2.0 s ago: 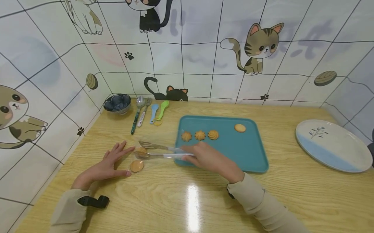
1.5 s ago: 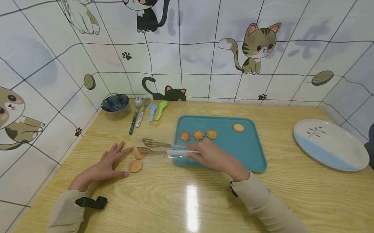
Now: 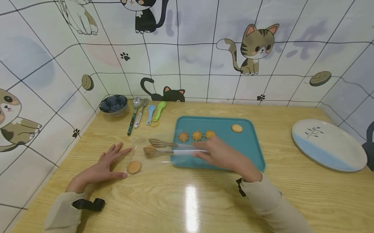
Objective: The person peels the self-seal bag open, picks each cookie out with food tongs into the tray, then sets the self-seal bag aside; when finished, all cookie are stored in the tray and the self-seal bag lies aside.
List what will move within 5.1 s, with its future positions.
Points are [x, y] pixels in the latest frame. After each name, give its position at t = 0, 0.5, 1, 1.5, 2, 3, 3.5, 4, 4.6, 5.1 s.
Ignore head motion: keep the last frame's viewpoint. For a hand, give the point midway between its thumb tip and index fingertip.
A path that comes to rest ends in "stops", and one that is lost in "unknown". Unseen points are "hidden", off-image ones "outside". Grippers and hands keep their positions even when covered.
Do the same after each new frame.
metal food tongs with white handles: [177, 149] [180, 152] [177, 152] [196, 152] [234, 142] [255, 143] [259, 141] [235, 153] [211, 154] [212, 154]
swirl butter cookie: [150, 151] [153, 155] [151, 154] [167, 152] [201, 136] [228, 136] stops
right hand: [194, 152] [196, 155] [193, 156] [214, 154] [257, 149] [276, 151] [282, 148] [259, 156] [231, 157] [232, 156]

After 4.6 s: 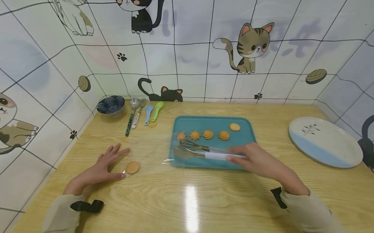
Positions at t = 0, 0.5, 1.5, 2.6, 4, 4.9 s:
metal food tongs with white handles: [209, 153] [210, 153] [184, 148] [164, 157] [192, 149] [255, 147]
flat round brown cookie: [133, 168] [133, 168] [133, 168] [131, 167] [161, 153] [219, 144]
right hand: [229, 155] [230, 155] [201, 150] [181, 156] [211, 150] [280, 151]

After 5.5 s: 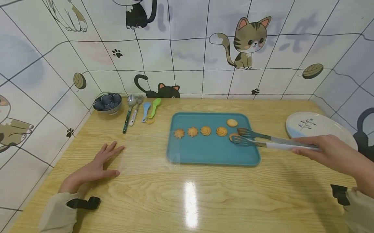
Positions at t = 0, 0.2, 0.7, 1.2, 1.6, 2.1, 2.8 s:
metal food tongs with white handles: [269, 142] [270, 142] [275, 137] [287, 131] [284, 135] [280, 138] [281, 141]
clear plastic self-seal bag: hidden [150, 152] [150, 151] [150, 152] [150, 151] [150, 151] [134, 152]
right hand: [295, 145] [295, 145] [303, 141] [310, 144] [304, 146] [303, 159] [303, 164]

